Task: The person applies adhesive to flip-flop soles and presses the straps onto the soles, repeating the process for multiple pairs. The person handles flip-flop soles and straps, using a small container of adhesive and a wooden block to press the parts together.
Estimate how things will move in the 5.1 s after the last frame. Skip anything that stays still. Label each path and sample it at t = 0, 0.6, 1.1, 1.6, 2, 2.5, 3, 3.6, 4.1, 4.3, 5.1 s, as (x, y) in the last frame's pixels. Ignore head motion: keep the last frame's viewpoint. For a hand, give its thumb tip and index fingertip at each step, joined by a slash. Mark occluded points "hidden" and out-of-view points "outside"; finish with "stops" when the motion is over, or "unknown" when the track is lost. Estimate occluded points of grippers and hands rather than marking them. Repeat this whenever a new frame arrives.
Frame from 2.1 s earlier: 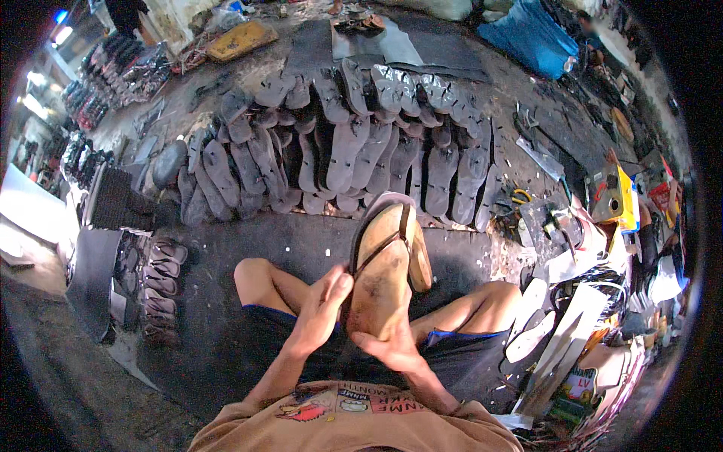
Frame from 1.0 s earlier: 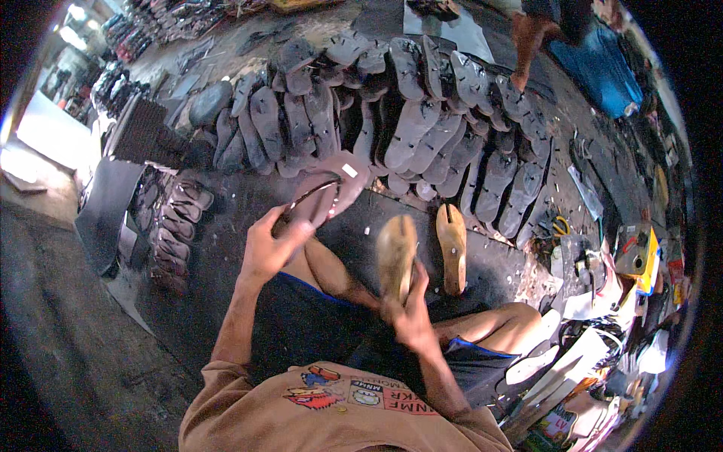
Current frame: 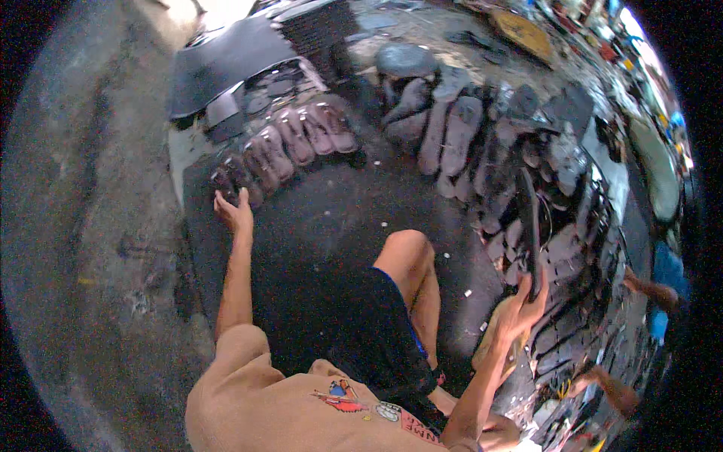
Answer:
wooden shoe last with dark smudge: (493, 333) (493, 333) (493, 333) (493, 333) (499, 352) (483, 355) (489, 344) (457, 354) (468, 366) (490, 354) (479, 345)
mauve flip-flop with dark strap: (229, 184) (266, 221) stops
mauve flip-flop with dark strap: (530, 232) (510, 391) (513, 392) (490, 382) (513, 312) (528, 312) (507, 344) (485, 361) (494, 362) (518, 358) (495, 338)
left hand: (253, 189)/(234, 188) (499, 389)/(515, 378) (491, 399)/(508, 404) (480, 361)/(497, 353) (514, 248)/(521, 242) (524, 271)/(533, 234) (523, 306)/(532, 276) (469, 340)/(467, 344) (475, 398)/(481, 358) (502, 367)/(494, 341) (460, 354)/(466, 354)
right hand: (531, 278)/(540, 269) (499, 388)/(528, 373) (494, 410)/(529, 391) (491, 383)/(511, 368) (487, 372)/(503, 356) (459, 398)/(492, 374) (467, 383)/(497, 365) (467, 378)/(451, 365) (443, 379)/(432, 361) (460, 390)/(479, 376) (447, 403)/(514, 377)

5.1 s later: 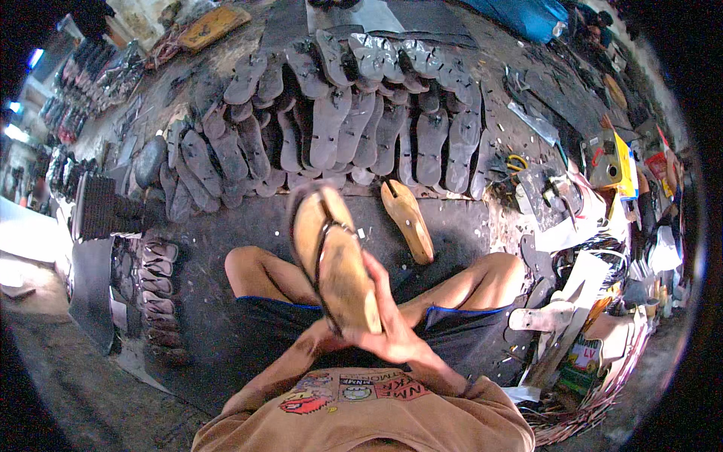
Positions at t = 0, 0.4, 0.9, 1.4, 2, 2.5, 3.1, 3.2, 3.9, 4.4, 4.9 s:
wooden shoe last with dark smudge: (337, 262) (320, 275) (371, 217) stops
wooden shoe last with white dot: (407, 221) (407, 221) (407, 221) (407, 221) (407, 221) (407, 221) (407, 221) (407, 214) (340, 269) (336, 251) (326, 282)
mauve flip-flop with dark strap: (323, 251) (296, 198) (337, 256) (166, 344) (171, 365) stops
mauve flip-flop with dark strap: hidden hidden hidden hidden (415, 166) (372, 283) (328, 255) (312, 243) (283, 221) (308, 227) (342, 261)
left hand: (346, 279)/(361, 270) (273, 249)/(276, 237) (315, 295)/(306, 273) (179, 354)/(177, 354) (212, 284)/(196, 270) (358, 286)/(361, 261) (328, 258)/(326, 225) (295, 220)/(307, 188) (277, 208)/(263, 178) (294, 204)/(296, 180) (289, 267)/(325, 262)
right hand: (342, 332)/(373, 251) (330, 326)/(355, 265) (366, 242)/(366, 228) (460, 185)/(466, 150) (486, 190)/(491, 175) (388, 289)/(388, 253) (403, 252)/(415, 220) (412, 242)/(424, 212) (377, 307)/(379, 271) (355, 296)/(364, 260) (369, 277)/(355, 292)

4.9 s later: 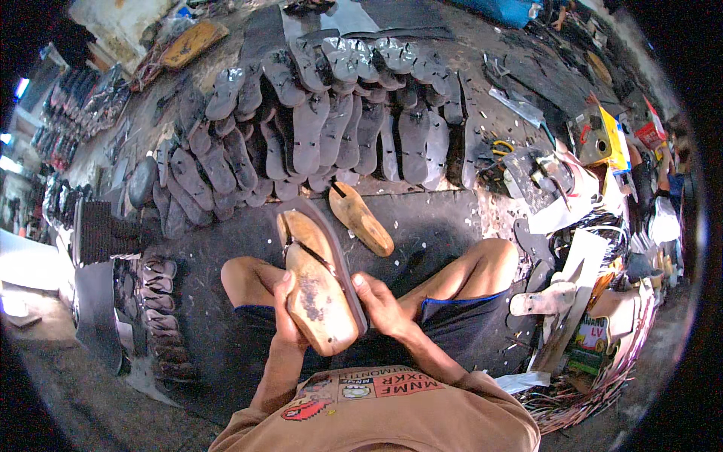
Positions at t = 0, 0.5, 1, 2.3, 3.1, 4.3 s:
wooden shoe last with white dot: (317, 285) (357, 331) (371, 269) (332, 252) hidden hidden
mauve flip-flop with dark strap: (331, 262) (374, 294) (349, 242) (308, 238) (366, 274) (156, 249)
left hand: (279, 273)/(315, 265) (311, 326)/(333, 307) (334, 281)/(334, 285) (294, 259)/(325, 242) (342, 312)/(379, 290) (264, 265)/(235, 225)
right hand: (360, 276)/(348, 292) (368, 339)/(352, 313) (360, 330)/(375, 267) (351, 288)/(351, 242) (361, 242)/(355, 181) (388, 251)/(388, 236)

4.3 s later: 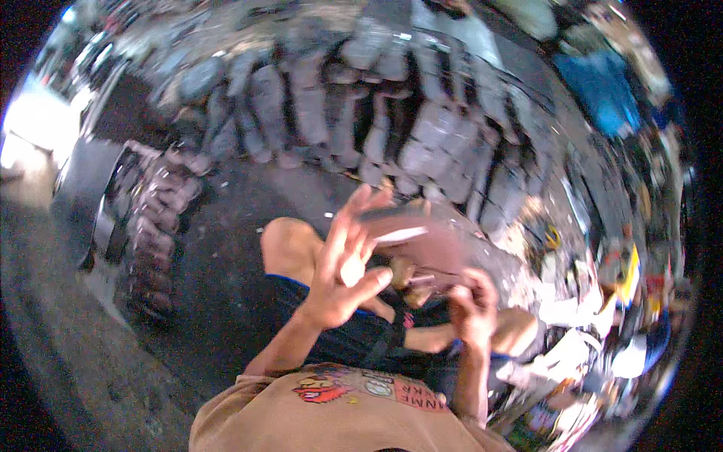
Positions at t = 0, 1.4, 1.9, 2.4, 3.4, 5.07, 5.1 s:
wooden shoe last with white dot: hidden (428, 286) (388, 271) (373, 256) (392, 266) (450, 239) (451, 238)
mauve flip-flop with dark strap: (416, 246) (371, 218) (410, 229) (448, 254) (490, 276) (471, 315) (454, 301)
left hand: (374, 260)/(353, 197) (324, 174)/(316, 147) (381, 195)/(371, 159) (381, 249)/(397, 243) (433, 287)/(419, 253) (412, 334)/(427, 319) (403, 326)/(410, 306)
right hand: (459, 289)/(464, 274) (465, 320)/(458, 298) (427, 333)/(445, 298) (394, 320)/(415, 288) (399, 334)/(448, 285) (443, 265)/(467, 198) (433, 255)/(459, 187)

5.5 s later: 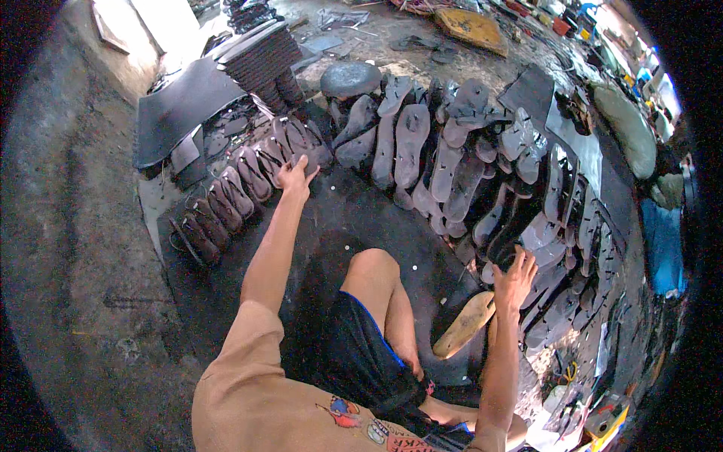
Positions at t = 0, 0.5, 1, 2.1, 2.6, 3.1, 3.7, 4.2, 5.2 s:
wooden shoe last with white dot: (499, 335) (499, 335) (499, 335) (463, 377) (467, 344) (470, 366) (464, 379) (455, 335) (446, 348)
mauve flip-flop with dark strap: (537, 240) (476, 301) (503, 403) (461, 276) (484, 327) (471, 354) (463, 360) (475, 327) (475, 345)
left hand: (301, 156)/(295, 154) (460, 312)/(463, 267) (489, 409)/(520, 383) (462, 238)/(458, 202) (497, 296)/(504, 265) (494, 303)/(508, 306) (485, 338)/(495, 314) (457, 340)/(461, 334) (462, 370)/(463, 345)
right hand: (497, 266)/(517, 245) (495, 361)/(500, 355) (493, 410)/(518, 400) (481, 411)/(472, 393) (450, 398)/(485, 380) (474, 386)/(452, 364) (470, 390)/(446, 371) (433, 391)/(476, 379) (446, 397)/(458, 375)

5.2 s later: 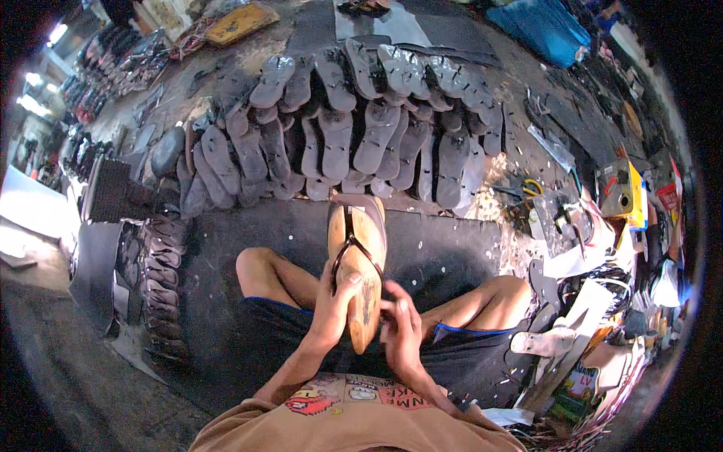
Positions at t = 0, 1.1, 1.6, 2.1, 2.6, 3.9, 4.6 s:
wooden shoe last with white dot: (357, 271) (371, 256) (419, 244) (418, 233) (416, 222) stops
mauve flip-flop with dark strap: (360, 251) (354, 244) (314, 235) (295, 238) (160, 265) hidden hidden
mauve flip-flop with dark strap: hidden hidden hidden hidden (256, 150) (375, 272) (391, 283)
left hand: (361, 279)/(358, 259) (339, 278)/(368, 257) (294, 244)/(334, 238) (302, 294)/(294, 273) (177, 262)/(172, 272) (360, 287)/(371, 275) (384, 307)/(374, 280)
right hand: (382, 310)/(389, 284) (358, 328)/(393, 247) (407, 282)/(432, 239) (290, 230)/(275, 172) (281, 161)/(280, 148) (389, 287)/(397, 254) (404, 303)/(409, 268)

